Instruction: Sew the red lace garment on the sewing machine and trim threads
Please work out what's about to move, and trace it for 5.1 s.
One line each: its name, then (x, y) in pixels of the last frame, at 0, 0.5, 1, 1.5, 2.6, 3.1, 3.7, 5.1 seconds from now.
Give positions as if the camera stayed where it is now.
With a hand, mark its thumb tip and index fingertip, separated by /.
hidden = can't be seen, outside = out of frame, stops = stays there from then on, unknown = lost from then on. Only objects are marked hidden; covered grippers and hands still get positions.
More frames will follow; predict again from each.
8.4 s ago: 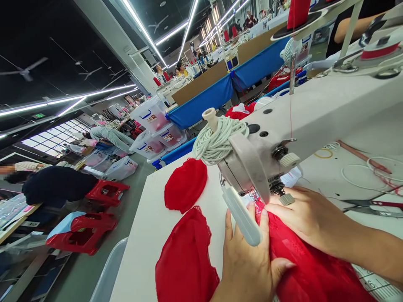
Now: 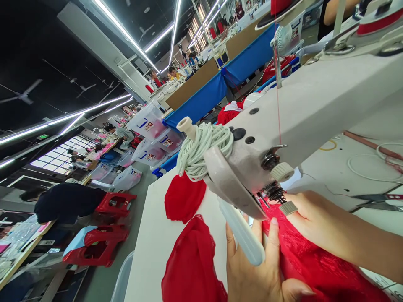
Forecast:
red lace garment: (316, 264) (316, 264) (318, 266) (318, 268) (320, 272) (322, 271) (324, 273) (284, 236)
left hand: (313, 294)/(273, 223) (306, 292)/(271, 222) (305, 291)/(271, 221) (302, 282)/(269, 218) (292, 269)/(267, 215) (292, 265)/(267, 215) (298, 271)/(268, 216) (290, 258)/(259, 225)

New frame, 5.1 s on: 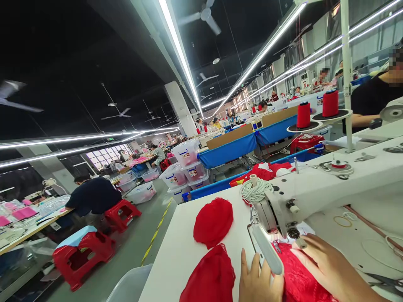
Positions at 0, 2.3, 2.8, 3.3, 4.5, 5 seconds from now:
red lace garment: (301, 279) hidden (265, 265) outside outside outside
red-handled thread snips: (390, 284) hidden hidden hidden (295, 281) (289, 278)

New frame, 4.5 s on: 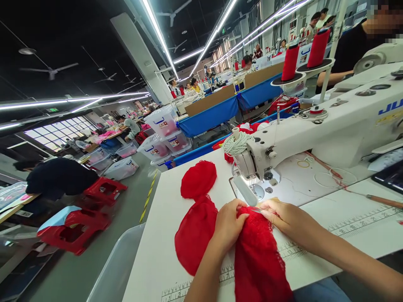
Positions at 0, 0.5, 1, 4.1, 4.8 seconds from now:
red lace garment: (259, 257) (259, 255) (259, 258) (242, 228) (252, 240)
red-handled thread snips: (263, 210) (259, 209) (253, 211) (271, 217) (268, 219)
left hand: (245, 216)/(246, 211) (244, 217)/(245, 212) (247, 215)/(246, 208) (232, 183)/(235, 180) (245, 214)/(240, 210)
right hand: (263, 210)/(262, 219) (257, 207)/(262, 217) (256, 210)/(261, 221) (277, 216)/(272, 219) (261, 216)/(254, 212)

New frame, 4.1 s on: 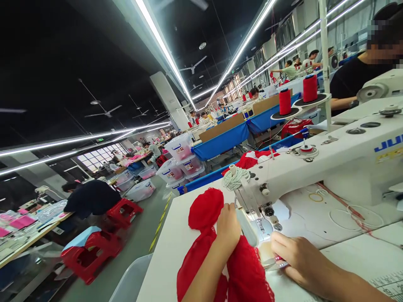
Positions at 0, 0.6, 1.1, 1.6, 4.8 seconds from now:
red lace garment: (249, 273) (256, 290) outside outside (268, 284)
red-handled thread snips: (281, 263) (273, 267) (271, 271) (260, 257) (318, 252)
left hand: (237, 216)/(241, 213) (248, 255)/(244, 250) (251, 254)/(252, 259) (253, 263)/(258, 257) (262, 275)/(253, 265)
right hand: (289, 262)/(282, 265) (267, 260)/(260, 254) (265, 269)/(262, 271) (261, 257)/(260, 266) (254, 267)/(265, 270)

